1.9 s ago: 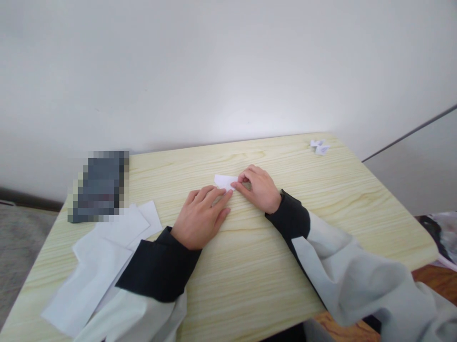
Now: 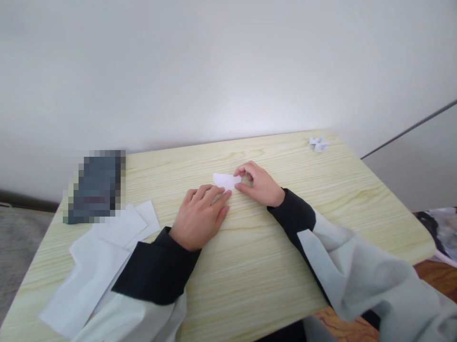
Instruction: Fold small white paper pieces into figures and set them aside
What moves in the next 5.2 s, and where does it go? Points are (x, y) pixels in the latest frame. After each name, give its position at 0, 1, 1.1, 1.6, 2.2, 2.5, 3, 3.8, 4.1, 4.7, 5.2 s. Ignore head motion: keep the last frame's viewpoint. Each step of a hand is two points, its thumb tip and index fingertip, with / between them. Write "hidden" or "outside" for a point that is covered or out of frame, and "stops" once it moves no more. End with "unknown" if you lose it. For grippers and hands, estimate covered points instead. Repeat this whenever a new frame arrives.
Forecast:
small white folded paper: (226, 181) (227, 181) (227, 181) (226, 182) (226, 182) (226, 181) (226, 183) (225, 189) stops
left hand: (227, 207)/(232, 194) (227, 206)/(231, 196) (226, 205)/(230, 196) (225, 206)/(229, 198) (224, 206)/(229, 198) (225, 206)/(229, 198) (227, 206)/(231, 198) (218, 195)/(217, 183) (218, 195)/(217, 183) (219, 196)/(219, 184) (224, 200)/(220, 184)
right hand: (238, 185)/(235, 177) (230, 190)/(234, 178) (232, 189)/(234, 177) (240, 183)/(235, 172) (245, 182)/(233, 171) (244, 182)/(234, 171) (233, 187)/(233, 174) (230, 192)/(230, 181) (230, 192)/(229, 183) (230, 192)/(231, 187) (229, 199)/(230, 187)

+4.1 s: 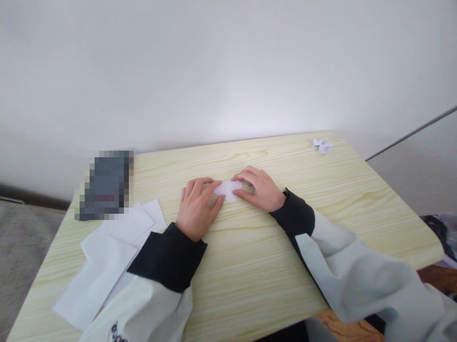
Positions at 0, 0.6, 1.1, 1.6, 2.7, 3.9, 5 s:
left hand: (222, 195)/(221, 184) (223, 196)/(222, 185) (227, 200)/(224, 185) (226, 200)/(224, 196) (225, 200)/(223, 183) (224, 198)/(225, 197) (227, 199)/(226, 198)
right hand: (233, 192)/(233, 183) (233, 193)/(235, 188) (232, 200)/(233, 188) (233, 199)/(232, 186) (232, 200)/(232, 186) (239, 195)/(234, 194) (232, 197)/(233, 197)

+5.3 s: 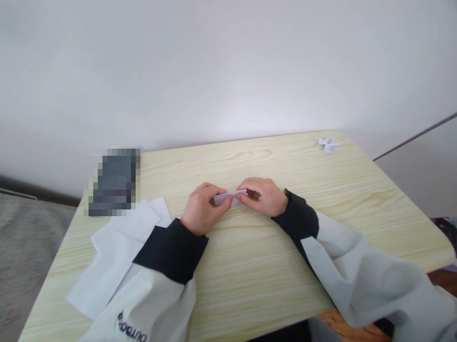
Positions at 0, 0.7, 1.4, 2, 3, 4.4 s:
left hand: (230, 198)/(229, 197) (221, 201)/(230, 201) (231, 200)/(229, 201) (229, 200)/(227, 202) (222, 202)/(228, 208) (228, 196)/(229, 197)
right hand: (237, 196)/(238, 197) (240, 194)/(241, 196) (236, 200)/(240, 203) (245, 202)/(236, 208) (241, 199)/(240, 206) (238, 197)/(239, 200)

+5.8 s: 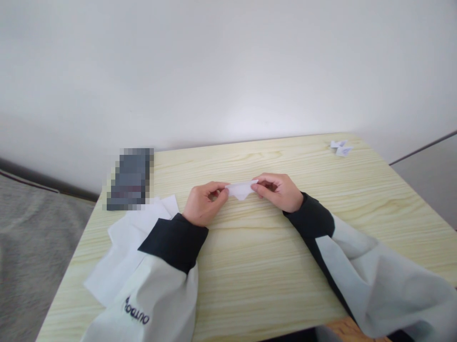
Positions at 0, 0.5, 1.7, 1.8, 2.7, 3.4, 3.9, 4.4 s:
left hand: (229, 190)/(232, 188) (231, 191)/(231, 196) (233, 195)/(236, 193) (234, 195)/(235, 194) (234, 195)/(234, 195) (234, 194)/(233, 194) (233, 194)/(240, 195) (235, 193)/(240, 192)
right hand: (252, 188)/(250, 188) (252, 187)/(259, 194) (252, 190)/(249, 191) (251, 189)/(249, 191) (249, 191)/(248, 191) (250, 188)/(243, 188) (249, 188)/(247, 190) (244, 193)/(245, 182)

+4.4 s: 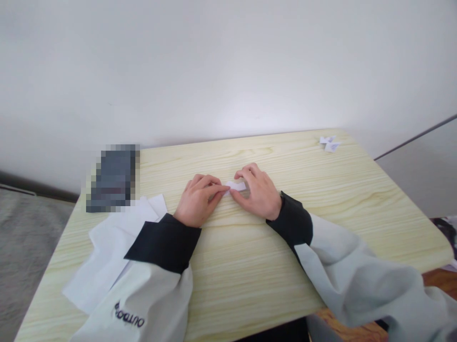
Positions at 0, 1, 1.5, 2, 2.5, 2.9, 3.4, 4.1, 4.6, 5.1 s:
small white folded paper: (234, 186) (234, 188) (231, 186) (231, 188) (230, 188) (229, 188) (229, 189) (227, 187) (226, 189) (225, 192)
left hand: (224, 191)/(230, 189) (221, 192)/(229, 190) (221, 194)/(236, 195) (221, 195)/(229, 197) (214, 194)/(223, 198) (208, 193)/(217, 199) (214, 192)/(220, 184) (221, 194)/(223, 188) (219, 192)/(222, 180) (226, 195)/(226, 194)
right hand: (233, 191)/(235, 179) (249, 186)/(241, 172) (239, 188)/(238, 178) (239, 188)/(236, 177) (239, 188)/(237, 177) (240, 187)/(236, 177) (237, 188)/(236, 182) (236, 190)/(234, 183) (237, 191)/(236, 192) (232, 195)/(233, 194)

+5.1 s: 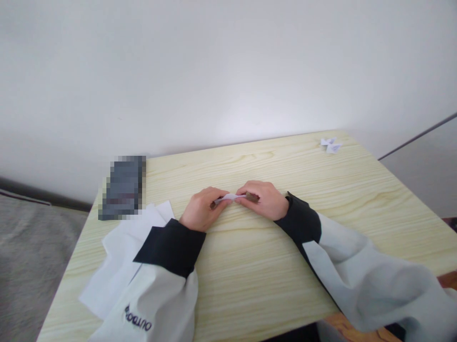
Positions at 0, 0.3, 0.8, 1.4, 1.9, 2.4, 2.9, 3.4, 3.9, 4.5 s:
left hand: (230, 199)/(231, 199) (230, 198)/(230, 196) (225, 194)/(225, 190) (228, 192)/(229, 191) (225, 193)/(226, 190) (231, 195)/(229, 192) (232, 197)/(233, 195) (231, 196)/(233, 194) (232, 196)/(232, 193) (230, 196)/(227, 192)
right hand: (236, 200)/(237, 198) (237, 199)/(236, 199) (240, 188)/(237, 192) (238, 196)/(240, 194) (244, 189)/(242, 184) (240, 193)/(235, 189) (240, 192)/(238, 192) (240, 193)/(241, 193) (239, 194)/(242, 195) (243, 191)/(240, 192)

